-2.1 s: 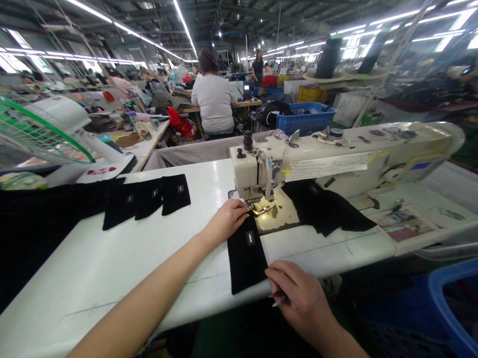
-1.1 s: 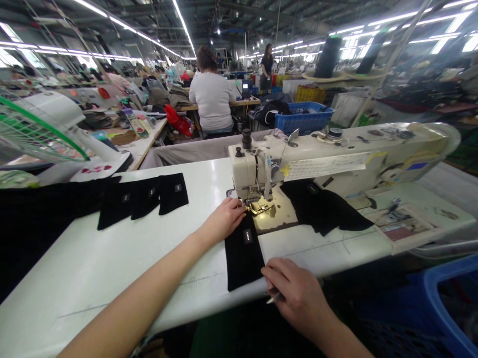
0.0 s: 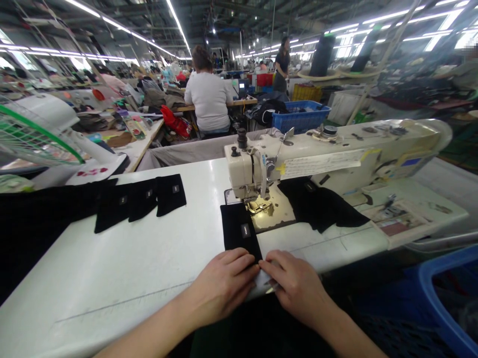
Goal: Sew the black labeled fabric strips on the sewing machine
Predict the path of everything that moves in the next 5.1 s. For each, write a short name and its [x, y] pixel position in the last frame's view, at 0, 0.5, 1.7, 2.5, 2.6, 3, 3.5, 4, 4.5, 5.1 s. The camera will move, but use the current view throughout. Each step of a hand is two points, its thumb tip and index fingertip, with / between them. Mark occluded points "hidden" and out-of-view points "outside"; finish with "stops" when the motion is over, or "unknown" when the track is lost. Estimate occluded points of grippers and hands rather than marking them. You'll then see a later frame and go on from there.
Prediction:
black labeled fabric strip: [240, 239] [238, 227] [231, 200] [223, 189] [223, 189] [221, 189] [205, 192] stops
black labeled fabric strip: [305, 200] [305, 200] [302, 198] [314, 204] [316, 214] [281, 219] [255, 256] [248, 262] [247, 262] [243, 265]
small metal thread snips: [273, 287] [268, 269] hidden [346, 207] [350, 214] [293, 252] [283, 263] [283, 277] [284, 310] [277, 318]
left hand: [252, 284]/[263, 272] [253, 267]/[261, 257] [245, 231]/[250, 223] [242, 216]/[247, 213] [243, 216]/[247, 213] [242, 216]/[246, 209] [240, 218]/[240, 220] [249, 217]/[249, 218] [250, 221]/[247, 220] [244, 229]/[249, 221]
right hand: [278, 277]/[260, 266] [274, 265]/[258, 254] [302, 198]/[304, 201] [332, 195]/[335, 194] [331, 200]/[334, 203] [288, 241]/[286, 242] [274, 258]/[278, 254] [272, 270]/[274, 266] [270, 298]/[262, 287] [276, 296]/[262, 286]

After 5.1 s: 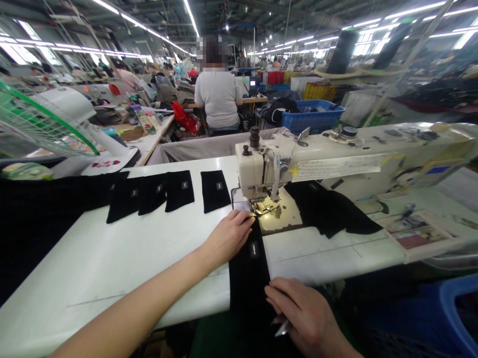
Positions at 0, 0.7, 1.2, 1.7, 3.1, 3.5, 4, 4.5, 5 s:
black labeled fabric strip: [249, 266] [247, 254] [247, 253] [247, 252] [244, 225] [241, 212] [238, 201] [236, 191] [234, 188]
small metal thread snips: [282, 325] [277, 305] [276, 304] [275, 300] [271, 272] [265, 253] [260, 237] [264, 240] [279, 240]
left hand: [251, 229]/[256, 221] [248, 218]/[252, 212] [247, 218]/[252, 212] [247, 217]/[252, 210] [256, 266]/[265, 257] [252, 251]/[261, 244] [250, 233]/[258, 228] [248, 219]/[255, 214] [248, 214]/[255, 210]
right hand: [281, 302]/[267, 290] [282, 286]/[265, 276] [285, 288]/[265, 276] [285, 286]/[263, 275] [278, 268]/[262, 255] [269, 249]/[258, 240] [265, 233]/[256, 226] [269, 238]/[259, 227] [287, 240]/[272, 226]

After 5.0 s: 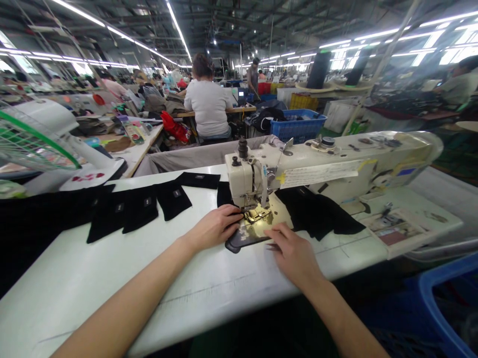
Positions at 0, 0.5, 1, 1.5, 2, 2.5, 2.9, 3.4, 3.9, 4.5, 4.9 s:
black labeled fabric strip: [199, 180] [199, 180] [190, 185] [189, 198] [153, 194] [157, 200] stops
black labeled fabric strip: [226, 197] [227, 198] [229, 202] [222, 189] [182, 188] stops
black labeled fabric strip: hidden [303, 204] [303, 204] [300, 206] [298, 205] [293, 208] [272, 265] [263, 281] [246, 281] [241, 273] [241, 270]
black labeled fabric strip: [173, 199] [173, 199] [173, 199] [173, 199] [122, 204] [129, 203] stops
black labeled fabric strip: [140, 207] [140, 207] [140, 207] [140, 207] [95, 218] [99, 216] stops
small metal thread snips: [272, 247] hidden hidden hidden hidden hidden [317, 262] [304, 245] [285, 293] [281, 298] [282, 318]
left hand: [241, 223]/[247, 218] [233, 206]/[237, 210] [201, 188]/[195, 198] [229, 204]/[228, 194] [185, 202]/[184, 191] [267, 246]/[268, 250] [278, 252]/[278, 243] [252, 276]/[257, 259] [239, 240]/[239, 232] [240, 224]/[242, 227] [243, 226]/[245, 227]
right hand: [280, 246]/[265, 233] [298, 215]/[302, 209] [299, 217]/[302, 211] [302, 215]/[303, 214] [300, 217]/[302, 215] [296, 225]/[294, 223] [298, 248]/[293, 241] [284, 244]/[282, 240] [267, 288]/[269, 298] [267, 292]/[263, 277] [276, 299]/[259, 293]

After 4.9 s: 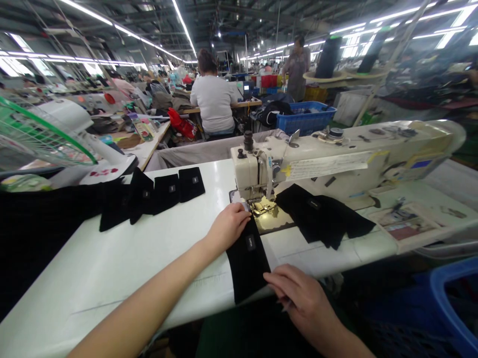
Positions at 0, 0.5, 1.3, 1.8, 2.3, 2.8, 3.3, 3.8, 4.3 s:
black labeled fabric strip: [247, 259] [246, 252] [246, 249] [245, 239] [244, 233] [242, 220] [238, 210] [238, 203] [236, 197]
small metal thread snips: [286, 303] [280, 297] [274, 290] [278, 302] [274, 280] [268, 259] [263, 244] [258, 232] [262, 237]
left hand: [248, 218]/[250, 219] [247, 215]/[251, 214] [245, 214]/[251, 211] [260, 282]/[264, 279] [260, 277]/[266, 268] [255, 261]/[262, 251] [252, 245]/[258, 237] [251, 231]/[255, 227] [247, 220]/[252, 215]
right hand: [281, 286]/[264, 279] [282, 280]/[266, 273] [280, 279]/[264, 274] [286, 288]/[265, 271] [283, 275]/[263, 262] [273, 256]/[259, 245] [268, 241]/[257, 232] [261, 229]/[253, 222] [268, 236]/[257, 227]

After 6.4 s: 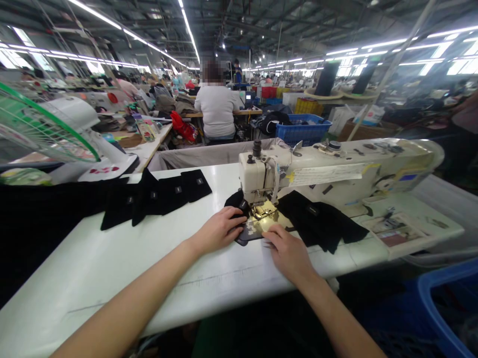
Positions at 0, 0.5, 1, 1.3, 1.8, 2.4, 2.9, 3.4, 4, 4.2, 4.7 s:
black labeled fabric strip: [237, 206] [232, 220] [232, 234] [231, 236] [237, 237] [240, 241] [239, 245] [250, 262] [237, 255] stops
small metal thread snips: [267, 245] [265, 249] [252, 235] [253, 238] [274, 240] [287, 247] [290, 251] [262, 234] [276, 254] [278, 253] [277, 257]
left hand: [242, 228]/[250, 222] [235, 246]/[241, 244] [238, 215]/[239, 213] [234, 211]/[232, 208] [232, 208]/[228, 209] [230, 209]/[224, 214] [231, 208]/[225, 213] [247, 222]/[241, 228] [237, 213]/[230, 217] [237, 213]/[230, 217] [239, 210]/[232, 217]
right hand: [275, 244]/[263, 235] [272, 248]/[259, 241] [245, 237]/[248, 236] [246, 238]/[244, 237] [263, 236]/[268, 245] [272, 240]/[273, 249] [271, 246]/[275, 262] [252, 240]/[252, 235] [262, 263]/[264, 267] [267, 264]/[258, 263] [265, 263]/[265, 265]

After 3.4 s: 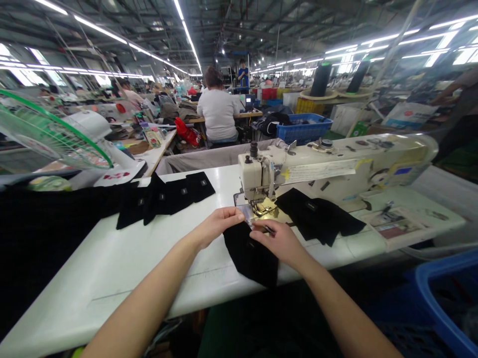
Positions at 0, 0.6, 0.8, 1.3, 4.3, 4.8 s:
black labeled fabric strip: [251, 255] [239, 249] [239, 248] [240, 248] [370, 205] [370, 205]
small metal thread snips: [261, 229] [275, 246] [277, 245] [277, 250] hidden [290, 255]
left hand: [247, 216]/[242, 223] [237, 209]/[232, 214] stops
right hand: [252, 233]/[253, 230] [262, 254]/[265, 259] [266, 255]/[259, 256] [265, 255]/[265, 257] unknown

